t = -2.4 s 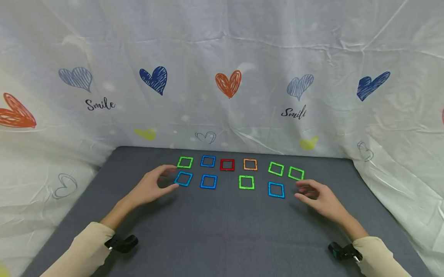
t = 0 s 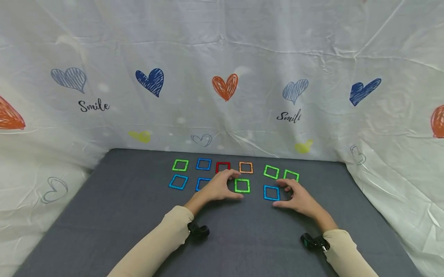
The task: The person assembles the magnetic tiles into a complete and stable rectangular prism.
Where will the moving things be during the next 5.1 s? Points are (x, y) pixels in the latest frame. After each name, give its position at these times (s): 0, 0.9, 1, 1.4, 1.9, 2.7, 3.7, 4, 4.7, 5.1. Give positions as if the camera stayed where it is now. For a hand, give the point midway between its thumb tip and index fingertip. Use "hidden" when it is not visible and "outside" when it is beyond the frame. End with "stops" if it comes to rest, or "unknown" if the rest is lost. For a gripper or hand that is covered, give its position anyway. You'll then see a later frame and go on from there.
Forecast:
light blue square magnetic tile: (271, 193) (271, 193) (271, 193) (272, 193) (273, 193) (273, 191) (256, 186) (256, 187) (255, 192) (255, 192)
right hand: (274, 193) (272, 194) (272, 194) (272, 194) (273, 194) (273, 192) (257, 188) (256, 189) (256, 192) (256, 193)

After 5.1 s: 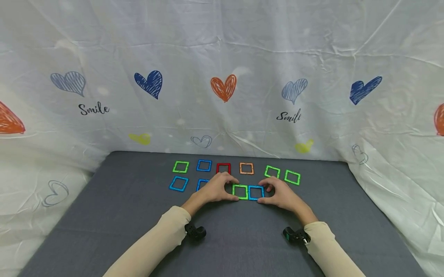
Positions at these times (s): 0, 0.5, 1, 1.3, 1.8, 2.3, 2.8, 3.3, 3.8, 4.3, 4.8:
left hand: (238, 192) (233, 191) (212, 191) (200, 193) (191, 191) (192, 188) (196, 186) (201, 186) stops

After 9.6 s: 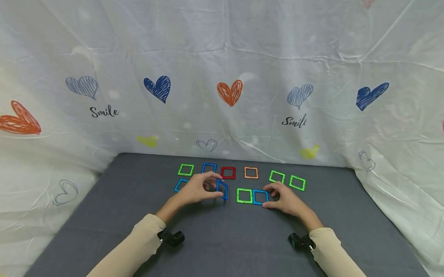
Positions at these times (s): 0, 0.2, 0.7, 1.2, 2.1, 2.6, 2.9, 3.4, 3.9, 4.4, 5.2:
blue square magnetic tile: (222, 189) (221, 189) (223, 190) (227, 191) (231, 191) stops
left hand: (221, 187) (221, 186) (222, 187) (226, 188) (231, 188) stops

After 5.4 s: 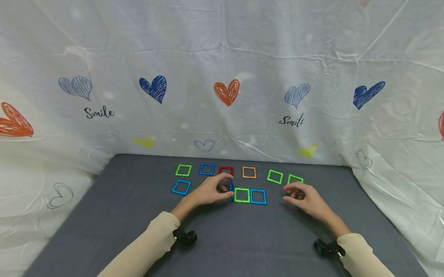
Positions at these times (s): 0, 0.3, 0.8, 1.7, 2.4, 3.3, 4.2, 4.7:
green square magnetic tile: (296, 181) (296, 181) (296, 181) (296, 181) (295, 182) (298, 182) (286, 188) (276, 194)
right hand: (282, 195) (286, 196) (293, 195) (292, 185) (293, 188) (298, 188) (287, 193) (278, 196)

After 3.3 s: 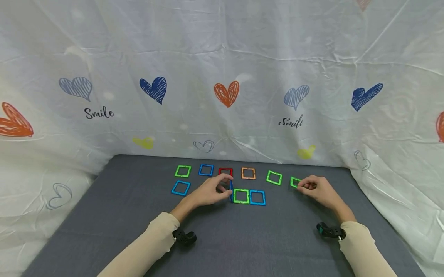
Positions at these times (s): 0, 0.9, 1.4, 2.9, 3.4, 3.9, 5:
green square magnetic tile: (298, 183) (285, 189) (275, 194) (254, 200) (252, 201) (247, 201) (242, 200)
right hand: (297, 189) (286, 194) (277, 197) (256, 196) (253, 198) (248, 198) (243, 199)

